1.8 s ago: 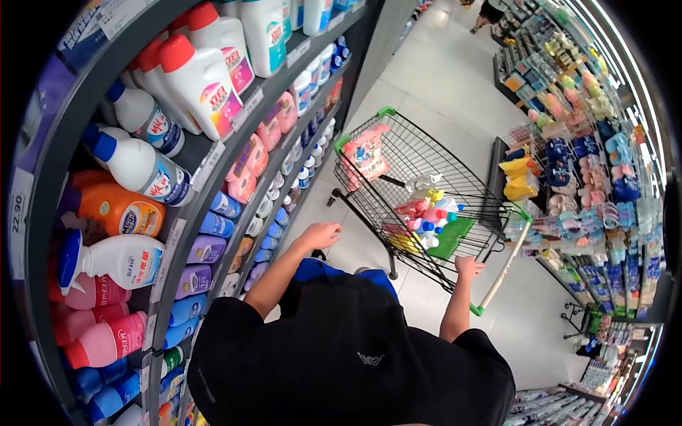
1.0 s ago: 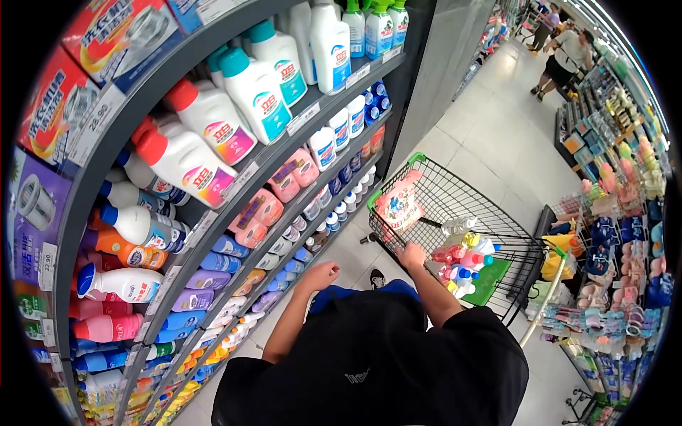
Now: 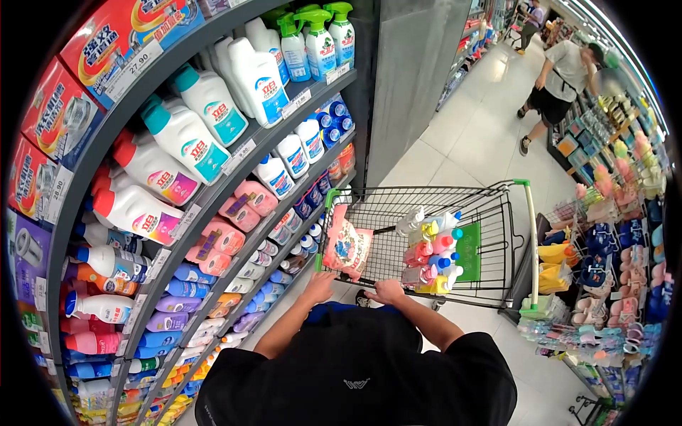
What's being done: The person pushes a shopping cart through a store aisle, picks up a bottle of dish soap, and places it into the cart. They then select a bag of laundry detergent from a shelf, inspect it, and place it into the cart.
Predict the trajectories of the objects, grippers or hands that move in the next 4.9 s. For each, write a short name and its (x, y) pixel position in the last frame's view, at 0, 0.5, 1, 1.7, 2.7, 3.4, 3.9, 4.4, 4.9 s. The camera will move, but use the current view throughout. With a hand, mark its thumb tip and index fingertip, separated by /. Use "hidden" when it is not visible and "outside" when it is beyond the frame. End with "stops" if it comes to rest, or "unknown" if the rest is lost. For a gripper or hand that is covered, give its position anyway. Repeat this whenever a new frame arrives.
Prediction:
black wire shopping cart with green trim: (421, 243) (405, 231) (391, 224) (369, 243) (344, 273) (323, 297) (312, 313) (304, 319) (308, 335)
left hand: (330, 290)/(336, 276) (329, 302)/(332, 290) (327, 309)/(329, 302) (313, 321)/(318, 319) (294, 352)/(296, 348) (282, 370)/(284, 368) (278, 388)/(277, 382) (288, 389)/(282, 385) (320, 386)/(305, 379)
right hand: (365, 295)/(380, 291) (417, 254)/(421, 256) (435, 258)/(442, 253) (420, 267)/(427, 260) (396, 294)/(403, 289) (377, 313)/(385, 308) (366, 328)/(371, 323) (359, 340)/(362, 332) (388, 226)/(397, 214)

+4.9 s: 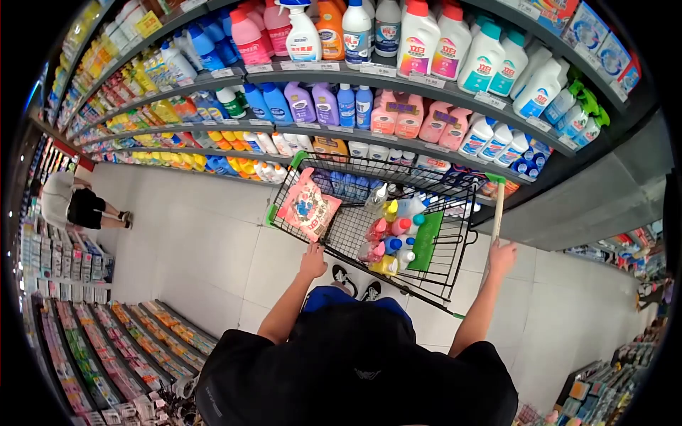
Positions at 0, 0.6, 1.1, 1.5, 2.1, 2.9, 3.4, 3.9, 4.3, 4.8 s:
black wire shopping cart with green trim: (378, 226) (368, 222) (355, 227) (340, 225) (315, 225) (292, 225) (284, 226) (274, 220) (267, 215) (253, 209)
left hand: (324, 263)/(323, 247) (315, 264)/(319, 248) (304, 264)/(308, 247) (287, 263)/(292, 246) (268, 259)/(267, 243) (276, 276)/(273, 260) (274, 276)/(267, 255) (262, 266)/(258, 250) (268, 265)/(262, 252) (266, 265)/(264, 254)
right hand: (499, 239)/(509, 241) (482, 259)/(491, 263) (473, 267)/(484, 269) (461, 270)/(474, 272) (429, 265)/(444, 262) (402, 244)/(409, 244) (393, 238)/(401, 235) (379, 234)/(387, 233) (364, 230)/(373, 226) (338, 228)/(350, 218)

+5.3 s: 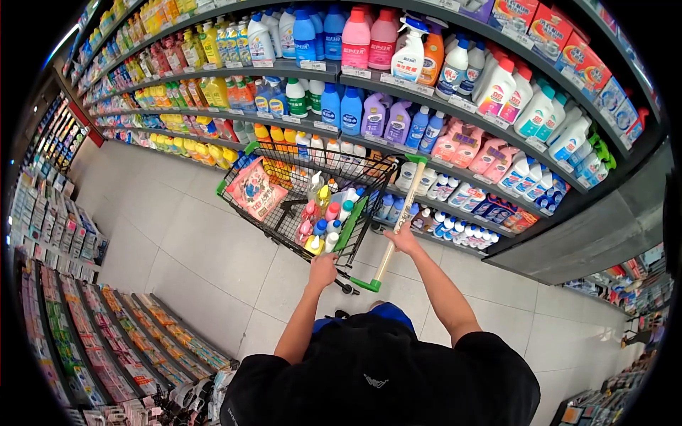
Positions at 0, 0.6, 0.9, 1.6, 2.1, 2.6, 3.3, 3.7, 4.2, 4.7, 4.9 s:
black wire shopping cart with green trim: (313, 202) (291, 193) (288, 186) (275, 168) (256, 162) (228, 156) (189, 152) (174, 147) (163, 147) (151, 146) (147, 145)
left hand: (330, 263)/(335, 257) (349, 268)/(339, 255) (334, 261)/(324, 254) (333, 227)/(325, 223) (315, 219)/(308, 213) (275, 208)/(275, 206) (227, 194)/(223, 191) (203, 181)/(202, 184) (192, 176)/(189, 183) (174, 171)/(172, 175) (166, 169)/(165, 173)
right hand: (384, 231)/(401, 227) (350, 224)/(372, 224) (338, 220)/(357, 224) (337, 203)/(343, 217) (350, 152)/(353, 168) (311, 145)/(324, 158) (259, 133)/(271, 146) (227, 134)/(238, 139) (149, 47)/(149, 49) (131, 61)/(130, 61) (121, 65)/(122, 68)

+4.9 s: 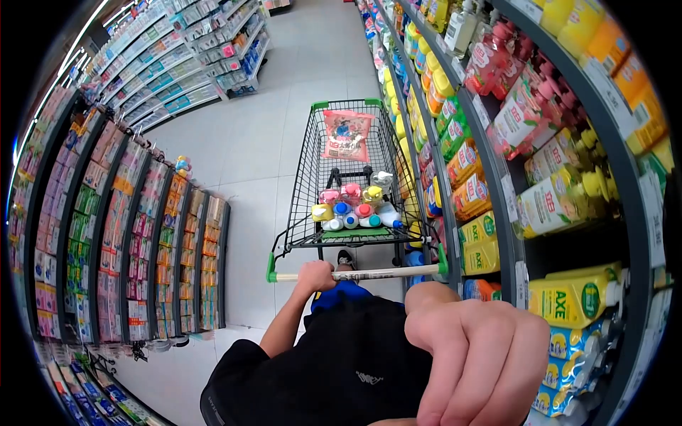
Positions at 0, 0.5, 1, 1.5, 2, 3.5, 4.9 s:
black wire shopping cart with green trim: (353, 183) (342, 138) (342, 113) (348, 89) (352, 80) (352, 71) (352, 71)
left hand: (333, 281)/(328, 276) (330, 230)/(325, 230) (328, 193)/(323, 193) (347, 139)/(338, 144) (343, 111)/(339, 120) (343, 94)/(338, 102) (343, 94)/(338, 102)
right hand: (485, 425)/(476, 416) (346, 70)/(355, 83) (331, 41)/(332, 48) (383, 125)/(391, 133) (385, 111)/(393, 120) (378, 100)/(386, 105) (378, 99)/(385, 105)

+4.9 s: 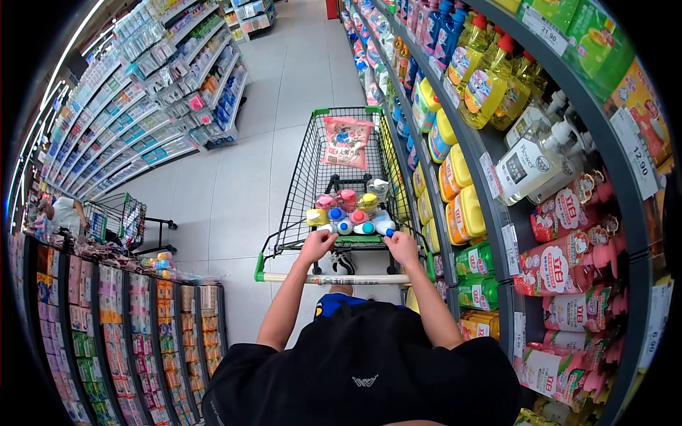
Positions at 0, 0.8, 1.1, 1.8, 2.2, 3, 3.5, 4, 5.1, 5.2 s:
black wire shopping cart with green trim: (347, 190) (347, 190) (347, 190) (346, 189) (347, 189) (346, 189) (346, 189) (345, 189) (343, 168) (342, 164)
left hand: (337, 236)/(330, 245) (337, 236)/(331, 245) (337, 236)/(330, 245) (337, 236)/(331, 244) (337, 236)/(331, 245) (336, 236)/(331, 245) (336, 236)/(331, 245) (327, 234)/(321, 243) (320, 203)/(315, 212) (320, 196)/(314, 205)

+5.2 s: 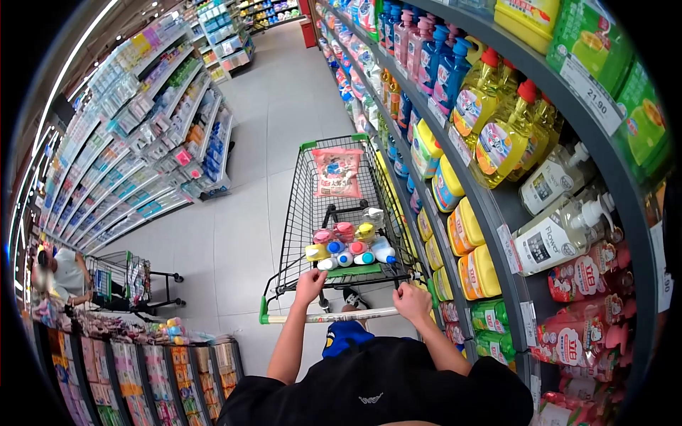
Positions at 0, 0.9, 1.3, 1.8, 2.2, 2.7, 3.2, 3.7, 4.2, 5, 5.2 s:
black wire shopping cart with green trim: (343, 218) (332, 191) (329, 184) (323, 175) (311, 153) (311, 153) (311, 135) (313, 123) (315, 120) stops
yellow dish soap bottle with red cap: (473, 103) (469, 98) (438, 88) (339, 90) (297, 145) (290, 141) (285, 132) (296, 126) (298, 133) (294, 121) (294, 121)
left hand: (326, 272)/(321, 281) (310, 220)/(307, 227) (308, 213)/(305, 219) (309, 190)/(308, 200) (284, 149)/(306, 150) (289, 139)/(294, 142) (284, 129)/(291, 133) (296, 125)/(303, 128) (299, 133)/(304, 137) (296, 135)/(301, 140) (296, 137)/(298, 143)
right hand: (395, 291)/(402, 294) (470, 65)/(501, 67) (433, 62)/(457, 62) (342, 86)/(352, 69) (283, 146)/(287, 135) (309, 151)/(309, 134) (308, 152)/(313, 145) (304, 145)/(309, 138) (304, 140)/(307, 135) (306, 135)/(307, 129) (311, 131)/(310, 129)

